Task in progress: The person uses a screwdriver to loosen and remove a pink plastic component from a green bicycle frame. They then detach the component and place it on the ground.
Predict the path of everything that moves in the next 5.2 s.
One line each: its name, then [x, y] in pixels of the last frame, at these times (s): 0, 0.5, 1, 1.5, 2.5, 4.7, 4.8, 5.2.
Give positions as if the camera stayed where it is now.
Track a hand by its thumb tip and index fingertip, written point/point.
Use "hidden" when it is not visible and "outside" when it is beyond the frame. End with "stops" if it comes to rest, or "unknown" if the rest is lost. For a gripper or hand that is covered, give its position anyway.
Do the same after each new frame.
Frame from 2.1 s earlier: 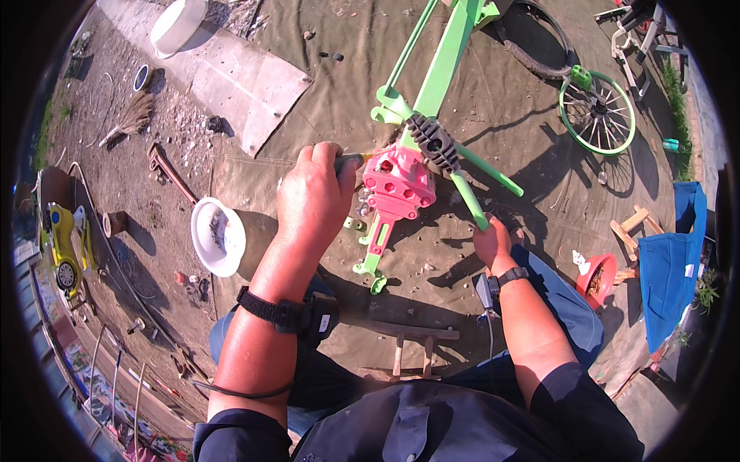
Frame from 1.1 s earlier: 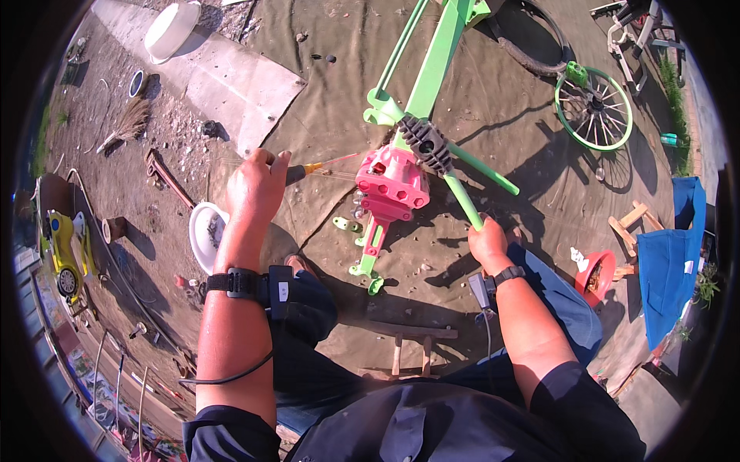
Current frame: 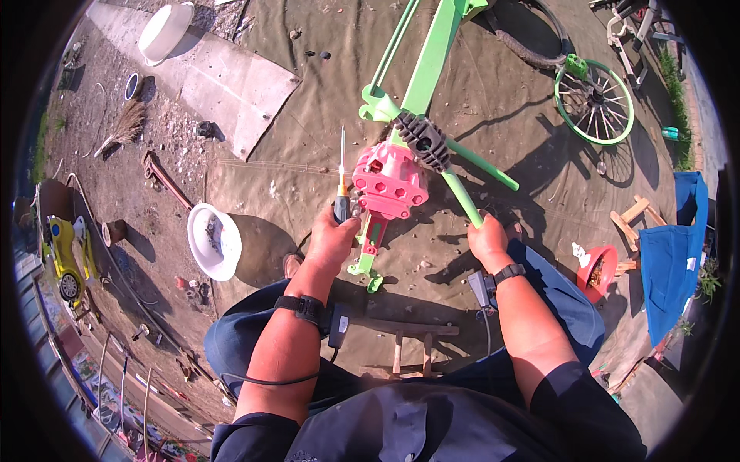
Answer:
screwdriver with grey and yellow handle: [342, 191] [352, 195] [345, 177] [346, 184] [353, 172] [356, 173] [358, 175] [354, 164]
left hand: [353, 213]/[348, 218] [364, 221]/[354, 217] [338, 206]/[330, 178] [344, 210]/[338, 183] [345, 185]/[338, 172] [359, 178]/[343, 150] stops

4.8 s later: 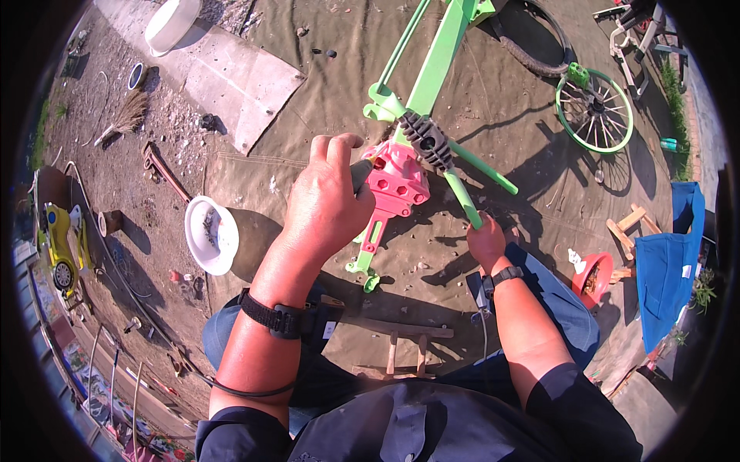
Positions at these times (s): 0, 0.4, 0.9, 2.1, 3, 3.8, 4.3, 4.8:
screwdriver with grey and yellow handle: [363, 170] [360, 159] [278, 131] [333, 167] [353, 198] [320, 195] [282, 197] [280, 177]
left hand: [365, 173]/[352, 145] [364, 168]/[348, 149] [265, 149]/[267, 153] [342, 193]/[323, 182] [353, 224]/[340, 200] [310, 218]/[307, 200] [274, 213]/[266, 198] [405, 211]/[386, 201]

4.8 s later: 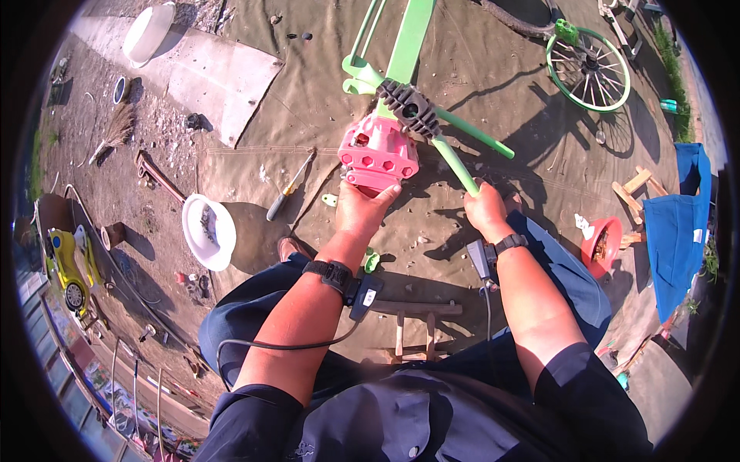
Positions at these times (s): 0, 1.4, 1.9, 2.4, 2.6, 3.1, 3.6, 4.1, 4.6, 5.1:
screwdriver with grey and yellow handle: [287, 193] [287, 193] [287, 193] [287, 193] [287, 193] [262, 161] [263, 157] [242, 169] [271, 222] [279, 212]
green bicycle frame: [400, 69] [399, 75] [398, 75] [431, 67] [454, 72] [472, 69] [464, 71] [436, 61] [413, 55] [417, 50]
left hand: [396, 185]/[376, 177] [378, 210]/[356, 201] [371, 210]/[354, 202] [264, 173]/[265, 157] [270, 198]/[278, 180] [265, 188]/[278, 174] [267, 190]/[272, 184] [255, 185]/[256, 175] [289, 210]/[283, 194] [304, 184]/[300, 176]
right hand: [468, 192]/[469, 186] [466, 199]/[471, 185] [465, 196]/[469, 184] [477, 198]/[484, 194] [487, 204]/[490, 205] [491, 203]/[500, 207] [493, 205]/[498, 207] [481, 196]/[490, 197] [475, 187]/[484, 186] [481, 182]/[488, 180]

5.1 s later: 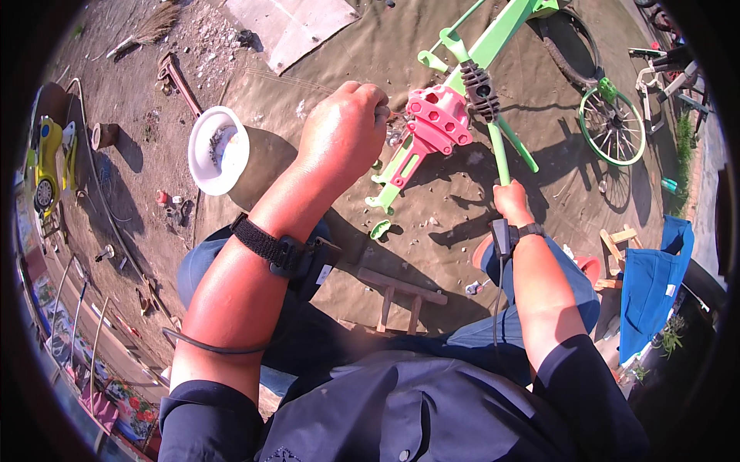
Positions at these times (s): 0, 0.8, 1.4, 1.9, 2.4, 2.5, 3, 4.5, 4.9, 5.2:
screwdriver with grey and yellow handle: [385, 113] [399, 110] [405, 117] [410, 123] [410, 117] [409, 117] [403, 114] stops
green bicycle frame: [479, 54] [477, 54] [476, 53] [469, 54] [462, 52] [461, 52] [461, 51] [471, 54] stops
left hand: [383, 112]/[378, 106] [393, 111]/[387, 106] [389, 128]/[396, 117] [400, 129]/[391, 109] [387, 125]/[389, 91] [385, 126]/[388, 91] [381, 121]/[381, 87] [392, 116]/[380, 91] [383, 116]/[378, 91] [386, 113]/[376, 89]
right hand: [496, 186]/[502, 186] [494, 185]/[501, 186] [494, 186]/[501, 186] [488, 185]/[494, 186] [484, 185]/[485, 184] [483, 185]/[483, 183] [484, 186]/[484, 184] [488, 187]/[494, 188] stops

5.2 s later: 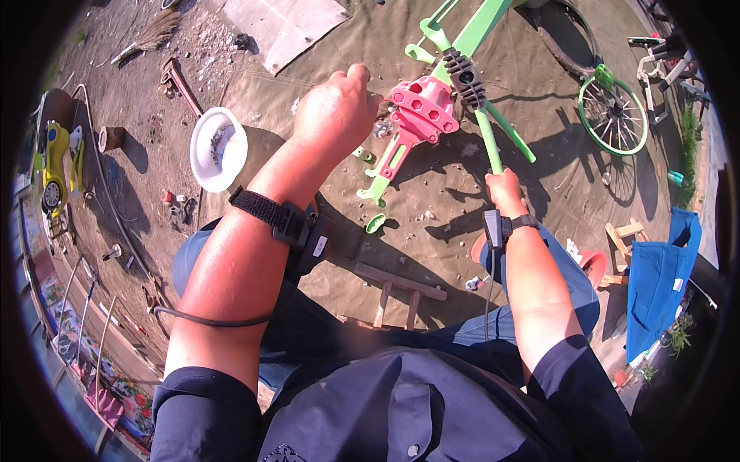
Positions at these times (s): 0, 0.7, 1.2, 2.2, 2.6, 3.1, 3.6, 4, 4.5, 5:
screwdriver with grey and yellow handle: [379, 100] [378, 99] [379, 100] [377, 103] [381, 104] [364, 96] [319, 87] [288, 83] stops
green bicycle frame: [464, 44] [463, 44] [465, 43] [462, 41] [466, 42] [463, 44] [458, 46] [452, 48] stops
left hand: [368, 105]/[358, 82] [367, 104]/[356, 83] [374, 102]/[360, 80] [368, 101]/[355, 79] [375, 99]/[357, 83] [357, 86]/[336, 89] [327, 113]/[315, 96] [426, 147]/[395, 86] [425, 138]/[407, 89] [426, 135]/[408, 83]

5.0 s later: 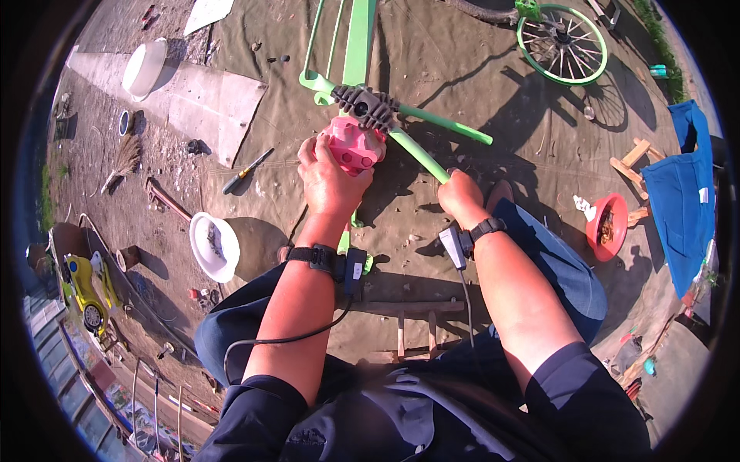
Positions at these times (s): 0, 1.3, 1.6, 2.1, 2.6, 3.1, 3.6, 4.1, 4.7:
pink plastic housing: [353, 146] [213, 190] [191, 181] [189, 155] [304, 208] [98, 13] stops
green bicycle frame: [356, 74] [366, 71] [367, 72] [370, 69] [374, 71] [369, 71] [371, 64] [325, 70] [305, 77]
left hand: [364, 174]/[325, 136] [184, 189]/[203, 188] [152, 199]/[182, 183] [140, 189]/[181, 154] [278, 200]/[293, 206] [117, 164]/[134, 135] [282, 185]/[272, 159] [294, 186]/[277, 151] [319, 200]/[296, 154]
right hand: [446, 186]/[448, 180] [448, 180]/[458, 175] [448, 181]/[455, 178] [449, 178]/[454, 172] [449, 182]/[457, 178] [444, 182]/[457, 177] [449, 185]/[463, 172] [475, 150]/[485, 119] [436, 182]/[440, 151]

